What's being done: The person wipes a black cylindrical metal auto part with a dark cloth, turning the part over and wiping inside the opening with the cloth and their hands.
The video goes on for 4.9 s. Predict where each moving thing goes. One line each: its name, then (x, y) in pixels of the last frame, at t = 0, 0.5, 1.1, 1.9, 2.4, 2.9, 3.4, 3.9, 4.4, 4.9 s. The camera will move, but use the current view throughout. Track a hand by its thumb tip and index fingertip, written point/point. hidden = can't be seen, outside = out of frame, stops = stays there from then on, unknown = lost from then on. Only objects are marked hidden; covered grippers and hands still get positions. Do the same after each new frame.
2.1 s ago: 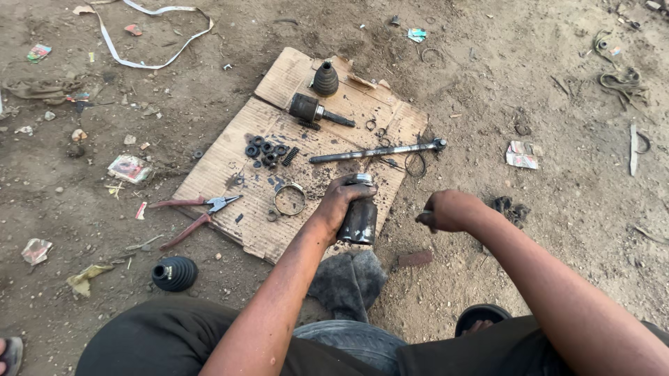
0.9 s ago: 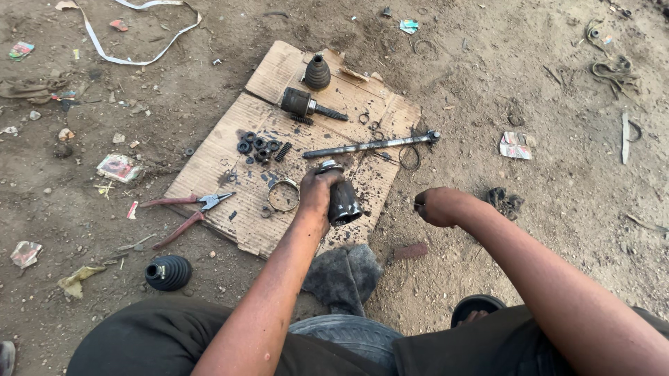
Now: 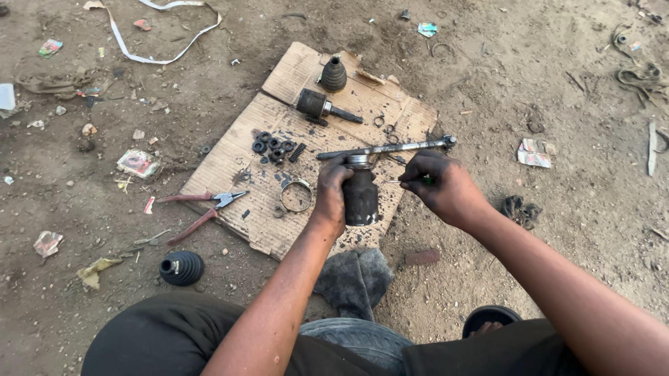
black cylindrical metal joint housing: (360, 193) (368, 196) (368, 193) (380, 198) (392, 203) (371, 201) (382, 181) (384, 184) (387, 189) (389, 177)
small green-handled screwdriver: (417, 180) (399, 180) (395, 189) (405, 181) (408, 188) (411, 194) (415, 200) (416, 199) (422, 197) (426, 189)
left hand: (351, 169)/(360, 159) (360, 174)/(373, 158) (362, 171)/(373, 158) (385, 180)/(384, 158) (389, 187)/(385, 161) (370, 173)/(371, 176) (382, 162)/(363, 149) (378, 175)/(368, 164) (366, 179)/(368, 161) (361, 181)/(375, 160)
right hand: (404, 187)/(408, 188) (399, 184)/(400, 182) (399, 192)/(394, 188) (408, 184)/(406, 180) (406, 192)/(404, 184) (409, 181)/(408, 191) (380, 212)/(396, 210) (382, 221)/(407, 192) (391, 212)/(399, 206) (391, 210)/(407, 191)

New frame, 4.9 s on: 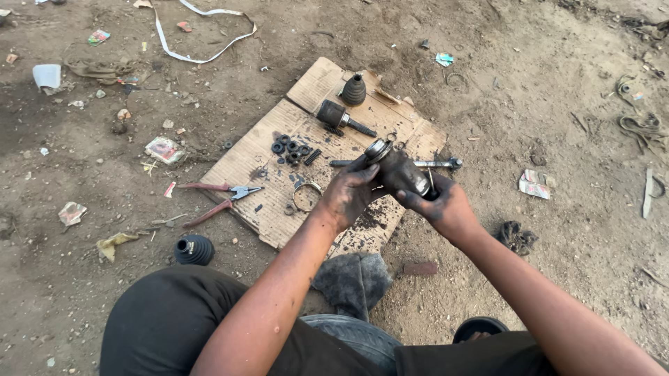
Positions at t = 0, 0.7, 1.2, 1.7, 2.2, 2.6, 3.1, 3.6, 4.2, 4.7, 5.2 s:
black cylindrical metal joint housing: (401, 171) (401, 172) (391, 178) (384, 177) (375, 179) (380, 184) (380, 186) (377, 185) (380, 187) stops
small green-handled screwdriver: (432, 186) (427, 187) (409, 202) (420, 213) (416, 178) (405, 207) (409, 196) (406, 200) (404, 202) (397, 212) (406, 191)
left hand: (378, 168)/(390, 155) (375, 165)/(392, 147) (392, 170)/(392, 158) (379, 169)/(384, 159) (364, 150)/(381, 160) (381, 158)/(385, 168) (385, 160)/(386, 173) (380, 159)/(385, 171) (384, 159)/(390, 172) (390, 160)/(390, 173) (386, 164)/(392, 176)
right hand: (400, 200)/(415, 188) (398, 199)/(416, 181) (379, 207)/(393, 196) (417, 187)/(402, 200) (421, 186)/(420, 178) (406, 211)/(406, 210) (405, 204)/(407, 206) (401, 203)/(400, 205) (400, 206)/(400, 207) (395, 211)/(397, 210) (401, 202)/(403, 203)

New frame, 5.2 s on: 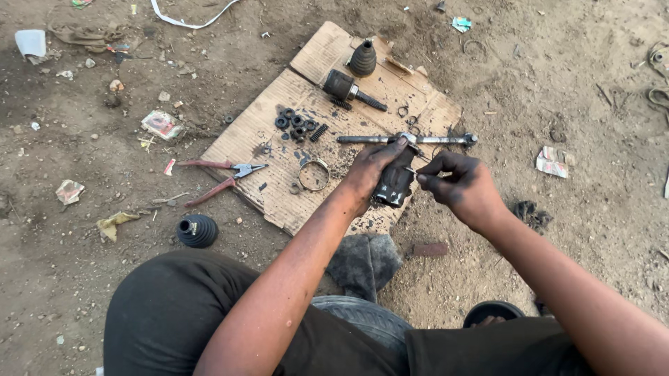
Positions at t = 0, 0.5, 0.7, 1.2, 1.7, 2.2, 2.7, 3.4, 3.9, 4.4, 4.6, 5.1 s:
black cylindrical metal joint housing: (396, 174) (396, 178) (399, 177) (398, 175) (395, 176) (396, 177) (394, 179) (394, 183) (386, 187) (385, 184) (382, 180) (393, 177)
small green-handled screwdriver: (423, 175) (410, 198) (417, 185) hidden hidden hidden hidden hidden hidden (452, 196) (430, 190) (430, 190)
dark grey denim cloth: (365, 264) (365, 264) (365, 264) (365, 264) (365, 264) (365, 264) (365, 264) (365, 264) (365, 264) (365, 264) (365, 264) (428, 205)
left hand: (402, 145)/(406, 158) (395, 139)/(407, 153) (393, 141)/(407, 158) (387, 139)/(399, 161) (385, 134)/(395, 151) (372, 134)/(379, 152) (369, 134)/(386, 174) (371, 138)/(377, 173) (376, 155)/(395, 165) (367, 155)/(391, 173) (380, 152)/(388, 164) (395, 158)/(400, 154)
right hand: (417, 187)/(419, 188) (410, 198)/(407, 194) (418, 192)/(419, 193) (415, 198)/(416, 198) (410, 200)/(401, 188) (422, 193)/(419, 186) (411, 208)/(406, 199) (422, 194)/(416, 190) (458, 192)/(460, 194) (446, 201)/(453, 184) (403, 243)/(402, 220) (446, 168)/(439, 164)

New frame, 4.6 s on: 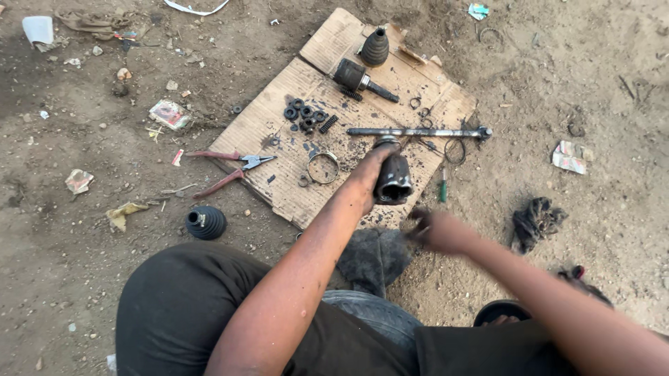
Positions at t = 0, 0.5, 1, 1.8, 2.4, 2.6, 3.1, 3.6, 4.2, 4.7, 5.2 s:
black cylindrical metal joint housing: (392, 175) (404, 172) (379, 186) (397, 206) (389, 197) (398, 198) (381, 186) (387, 184) (386, 179) (389, 184) (391, 190)
dark grey denim cloth: (374, 260) (441, 202) (412, 273) (414, 250) (393, 254) (399, 256) (396, 241) (448, 177) (422, 216) (386, 242) (400, 227)
left hand: (391, 147)/(398, 159) (407, 153)/(412, 149) (381, 165)/(377, 158) (409, 186)/(384, 184) (402, 183)/(377, 188) (412, 190)/(385, 192) (384, 160)/(376, 169) (375, 162)/(386, 164) (363, 156)/(378, 161) (372, 159)/(383, 170) (352, 134)/(381, 150)
right hand: (411, 238)/(411, 216) (458, 164)/(451, 159) (442, 208)/(438, 205) (415, 178)/(413, 177) (404, 191)/(397, 193) (405, 188)/(393, 191) (405, 186)/(394, 186) (503, 145)/(482, 148) (428, 164)/(421, 164) (388, 196)/(385, 160) (403, 177)/(399, 157)

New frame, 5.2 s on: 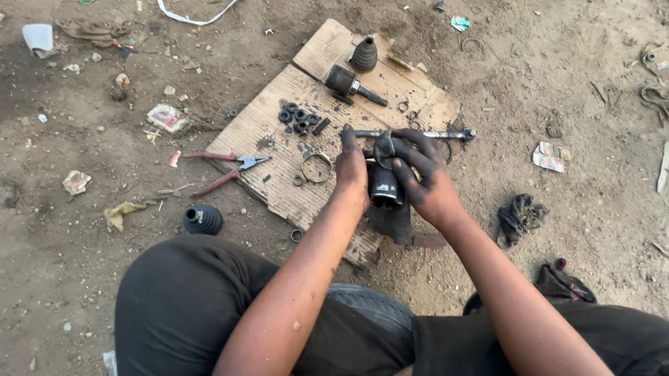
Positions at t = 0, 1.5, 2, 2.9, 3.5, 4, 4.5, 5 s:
black cylindrical metal joint housing: (385, 182) (367, 163) (362, 157) (360, 162) (358, 163) (350, 152) (356, 156) (373, 157)
dark grey denim cloth: (393, 214) (452, 229) stops
left hand: (346, 127)/(374, 144) (364, 140)/(361, 139) (345, 135)/(351, 134) (350, 136)/(353, 138) (341, 136)/(345, 141) (330, 128)/(338, 130) (340, 125)/(351, 126) (355, 139)/(354, 123)
right hand: (396, 167)/(392, 148) (390, 203)/(377, 184) (357, 216)/(366, 169) (358, 221)/(359, 173) (367, 225)/(354, 184) (383, 213)/(366, 181) (433, 147)/(421, 137) (445, 147)/(446, 138)

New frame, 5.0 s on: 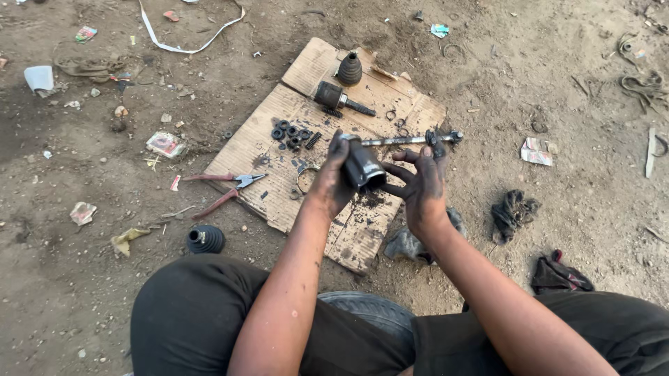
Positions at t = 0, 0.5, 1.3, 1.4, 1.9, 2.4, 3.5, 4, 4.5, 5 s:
black cylindrical metal joint housing: (362, 165) (366, 177) (350, 167) (351, 168) (354, 172) (356, 174) (352, 166) (322, 157) (325, 170) (321, 179)
left hand: (341, 150)/(341, 134) (357, 150)/(356, 156) (331, 142)/(353, 145) (335, 141)/(352, 146) (350, 150)/(359, 145) (346, 157)/(348, 133) (341, 138)/(339, 131) (298, 136)/(314, 136) (299, 147)/(310, 154) (302, 157)/(309, 157)
right hand: (426, 152)/(428, 141) (405, 158)/(422, 133) (361, 191)/(361, 180) (359, 193)/(360, 183) (372, 179)/(373, 172) (392, 180)/(343, 186) (417, 172)/(340, 190) (421, 161)/(367, 181) (623, 46)/(566, 72) (603, 171)/(551, 188)

